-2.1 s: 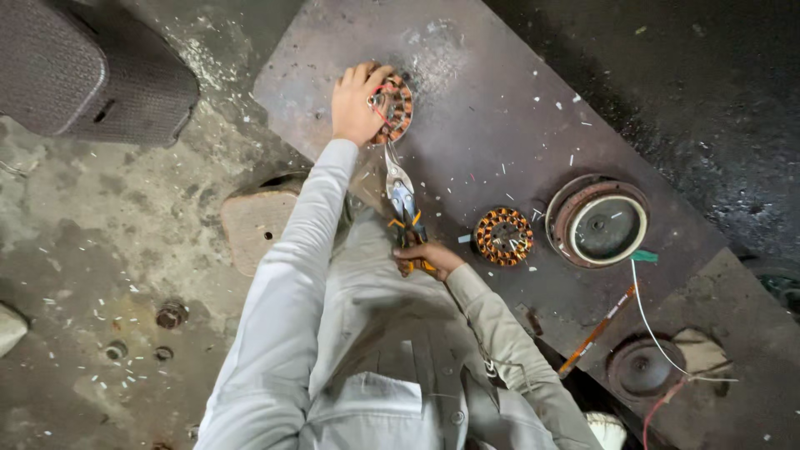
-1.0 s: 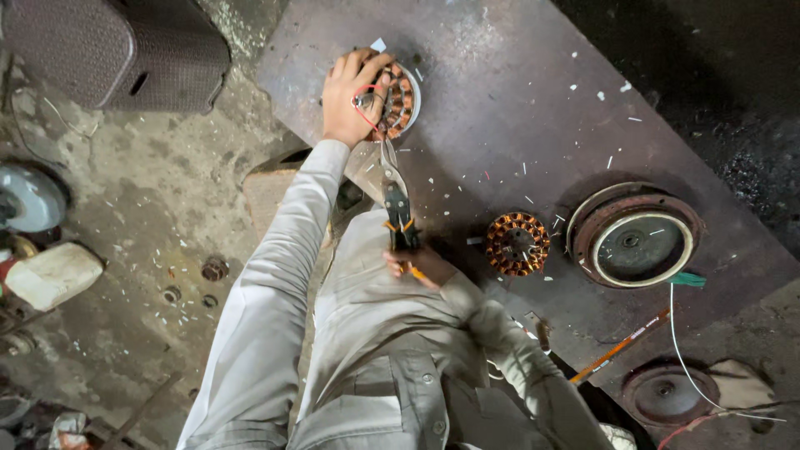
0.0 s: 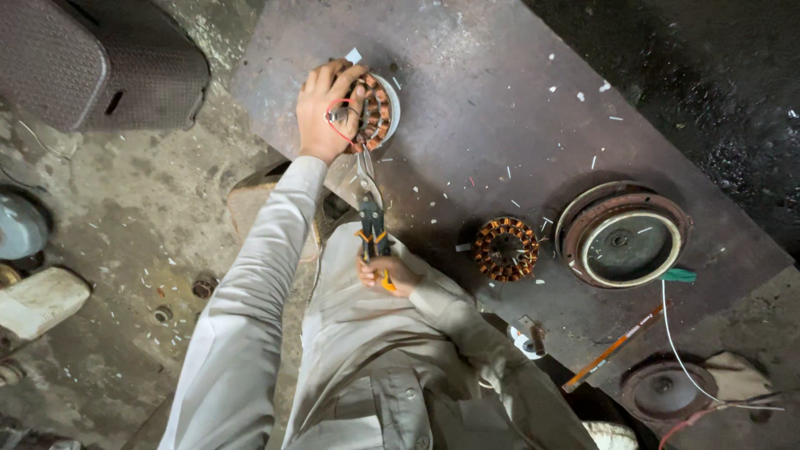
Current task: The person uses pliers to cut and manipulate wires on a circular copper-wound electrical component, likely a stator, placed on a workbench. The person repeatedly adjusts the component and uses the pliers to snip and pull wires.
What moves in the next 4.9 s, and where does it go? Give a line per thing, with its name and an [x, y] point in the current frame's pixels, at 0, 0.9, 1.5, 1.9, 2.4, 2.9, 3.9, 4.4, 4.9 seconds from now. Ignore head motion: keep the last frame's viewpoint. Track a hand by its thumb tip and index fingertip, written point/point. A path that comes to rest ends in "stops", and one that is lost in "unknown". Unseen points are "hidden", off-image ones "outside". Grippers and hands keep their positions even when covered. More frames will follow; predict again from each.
copper-wound stator with shaft and red leads: [355, 110] [353, 113] [352, 113] [344, 99] [344, 111] [333, 114] stops
left hand: [360, 87]/[362, 68] [358, 90]/[360, 71] [355, 92]/[358, 73] [342, 80]/[344, 57] [350, 91]/[359, 70] stops
right hand: [365, 268]/[361, 262] [368, 270]/[360, 261] [365, 264]/[361, 248] [352, 259]/[351, 249] [363, 265]/[367, 253] [374, 270]/[371, 259] [378, 258]/[374, 243] [404, 272]/[387, 263] [388, 275]/[370, 267]

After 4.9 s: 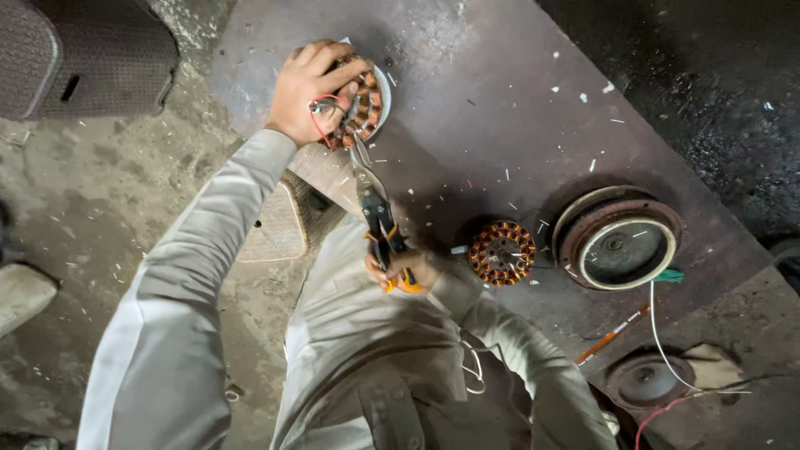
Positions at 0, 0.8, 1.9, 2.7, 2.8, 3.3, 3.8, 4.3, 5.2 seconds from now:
metal snips with black and orange handles: [376, 212] [389, 207] [367, 199] [361, 228] [388, 232] [355, 159] [399, 181] [407, 198] [394, 197]
copper-wound stator with shaft and red leads: [342, 106] [344, 103] [341, 96] [339, 97] [325, 95] [308, 98] [308, 98] [336, 92] [343, 91]
left hand: [351, 87]/[364, 65] [352, 87]/[366, 67] [347, 76]/[359, 53] [353, 93]/[361, 83] [359, 87]/[379, 46] [385, 162]/[391, 162] [423, 188]/[411, 166] [354, 72]/[333, 16] [351, 82]/[351, 33]
right hand: [390, 276]/[371, 267] [409, 266]/[394, 262] [376, 258]/[360, 241] [362, 283]/[354, 257] [380, 277]/[388, 245] [353, 213]/[393, 177] [390, 225]/[405, 204] [399, 238]/[414, 236] [392, 250]/[390, 234]

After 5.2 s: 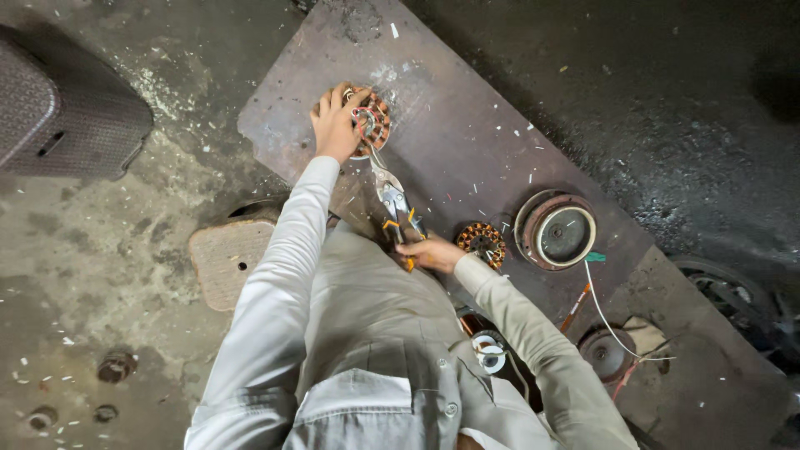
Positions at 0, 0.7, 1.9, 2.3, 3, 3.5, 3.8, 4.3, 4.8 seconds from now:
metal snips with black and orange handles: [394, 206] [372, 220] [361, 229] [368, 220] [355, 223] [358, 223] [346, 224] [346, 219] [336, 220]
copper-wound stator with shaft and red leads: [360, 124] [358, 132] [354, 136] [355, 133] [355, 137] stops
left hand: [366, 117]/[371, 83] [363, 133]/[370, 99] [357, 135]/[367, 102] [358, 137]/[368, 103] [356, 139]/[367, 108] stops
right hand: [396, 247]/[390, 240] [365, 269]/[366, 276] [357, 273]/[351, 266] [361, 259]/[358, 254] [344, 266]/[338, 263] [353, 269]/[348, 268] [343, 266]/[325, 251] [335, 264]/[319, 256] [336, 274]/[323, 261]

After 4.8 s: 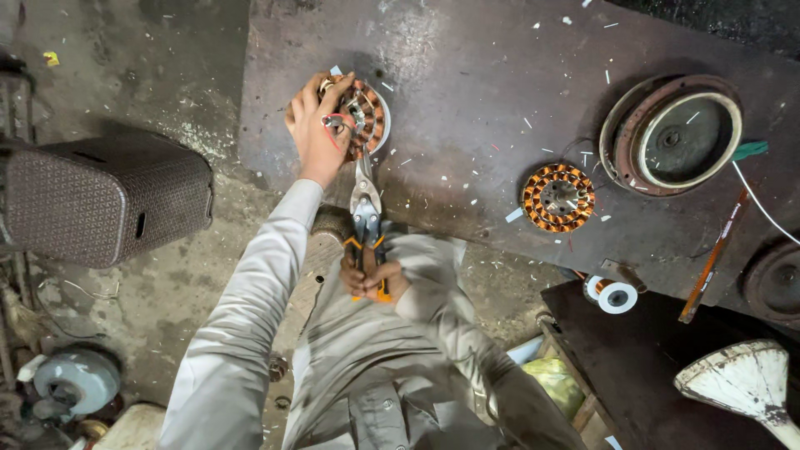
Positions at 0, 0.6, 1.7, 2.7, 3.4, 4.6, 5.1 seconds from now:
metal snips with black and orange handles: [366, 220] [370, 217] [410, 213] [393, 222] [414, 187] [421, 227] [422, 239]
copper-wound stator with shaft and red leads: [349, 119] [351, 118] [350, 119] [349, 127] [338, 101] [376, 137] [386, 150]
left hand: [350, 115]/[349, 80] [355, 114]/[351, 80] [353, 119]/[365, 79] [343, 119]/[350, 84] [446, 191]/[428, 200] [387, 63]/[374, 87] [398, 85]/[388, 102]
right hand: [387, 280]/[368, 270] [377, 272]/[357, 248] [423, 259]/[410, 246] [391, 268]/[386, 252] [414, 208]/[405, 210] [432, 278]/[433, 269] [428, 290]/[425, 276]

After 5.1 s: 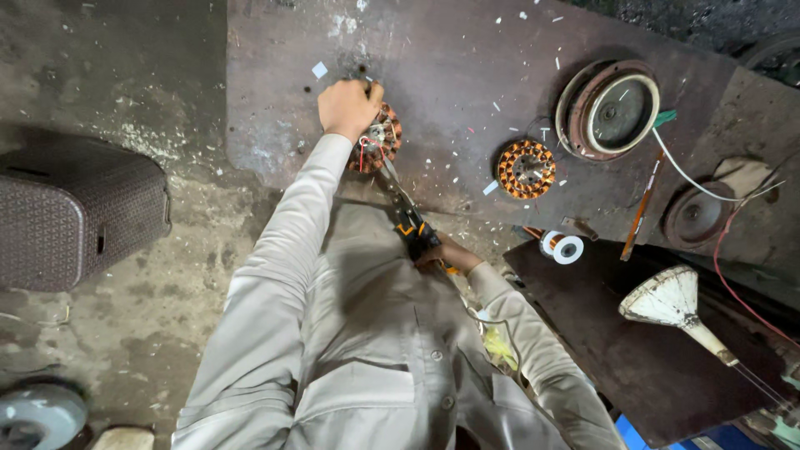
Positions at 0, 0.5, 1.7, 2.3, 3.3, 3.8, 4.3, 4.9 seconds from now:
metal snips with black and orange handles: [408, 216] [416, 222] [391, 231] [384, 234] [401, 241] [400, 242] [397, 249] [386, 246]
copper-wound stator with shaft and red leads: [370, 138] [374, 156] [359, 153] stops
left hand: [382, 78]/[370, 92] [378, 100]/[367, 114] [377, 99]/[363, 112] [378, 96]/[364, 109] [380, 96]/[367, 108] [376, 100]/[363, 109] stops
right hand: [418, 260]/[413, 249] [427, 248]/[422, 224] [388, 261]/[392, 228] [393, 275]/[382, 250] [420, 287]/[405, 285] [422, 286]/[402, 283] [417, 290]/[398, 283] [395, 287]/[382, 274]

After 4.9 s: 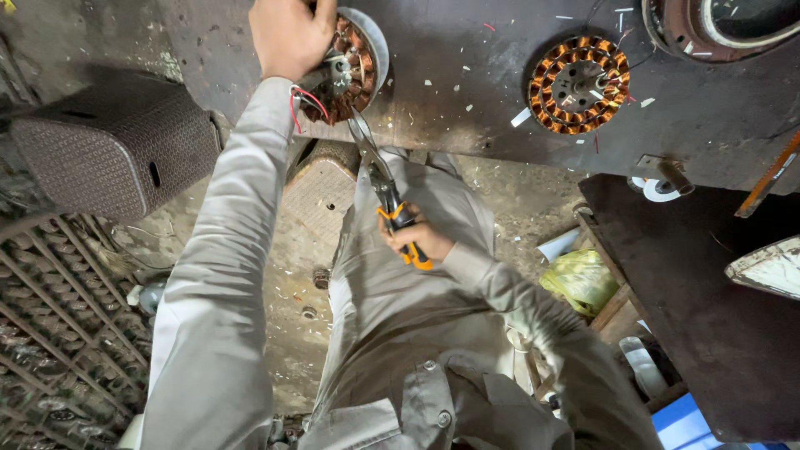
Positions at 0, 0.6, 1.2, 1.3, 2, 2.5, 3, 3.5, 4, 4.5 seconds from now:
metal snips with black and orange handles: [386, 190] [405, 167] [396, 177] [386, 177] [383, 167] [390, 179] [447, 129] [409, 88] [454, 113] [445, 101]
copper-wound stator with shaft and red leads: [334, 72] [333, 56] [334, 59] [335, 58] [331, 56] [337, 45] [296, 41] [296, 41] [308, 24] [313, 10]
left hand: outside outside outside outside outside outside [443, 173]/[429, 120] [472, 90]/[452, 98] [361, 79]/[311, 40] [353, 58]/[336, 46]
right hand: [395, 240]/[382, 224] [415, 215]/[402, 180] [416, 226]/[391, 213] [410, 236]/[387, 223] [394, 212]/[380, 190] [416, 234]/[393, 221] [431, 186]/[449, 143] [433, 154]/[450, 107] [456, 163]/[467, 142] [453, 154]/[463, 135]

